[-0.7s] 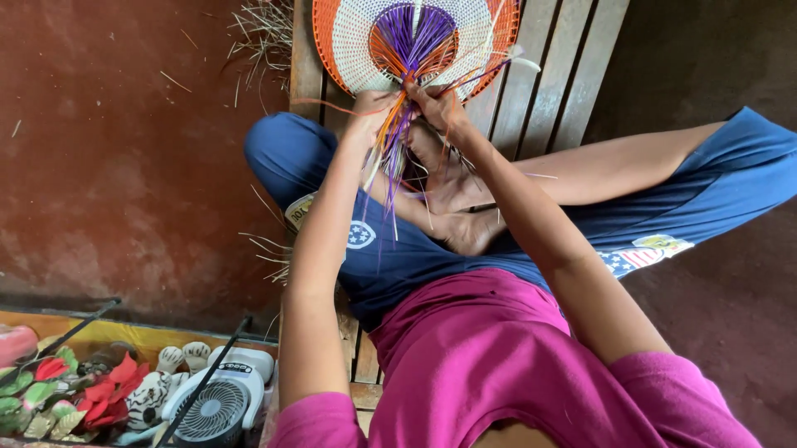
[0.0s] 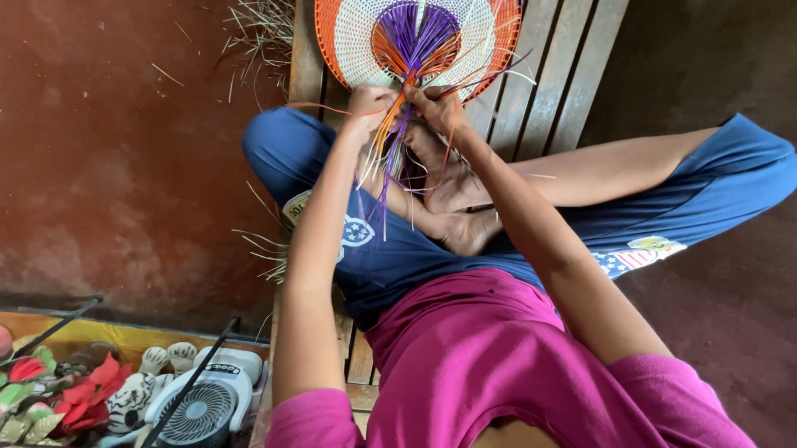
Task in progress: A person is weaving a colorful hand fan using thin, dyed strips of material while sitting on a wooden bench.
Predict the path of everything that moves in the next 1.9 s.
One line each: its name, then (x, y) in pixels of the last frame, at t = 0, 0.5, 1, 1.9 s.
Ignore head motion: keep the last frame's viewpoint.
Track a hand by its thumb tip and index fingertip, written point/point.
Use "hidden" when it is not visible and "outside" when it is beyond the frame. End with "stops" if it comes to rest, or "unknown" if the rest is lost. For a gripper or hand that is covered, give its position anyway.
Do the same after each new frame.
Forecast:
left hand: (396, 94)/(400, 102) (431, 141)/(427, 146) (417, 81)/(398, 108) (401, 107)/(394, 112)
right hand: (406, 88)/(421, 113) (417, 95)/(424, 102) (417, 114)/(409, 117) (419, 114)/(418, 122)

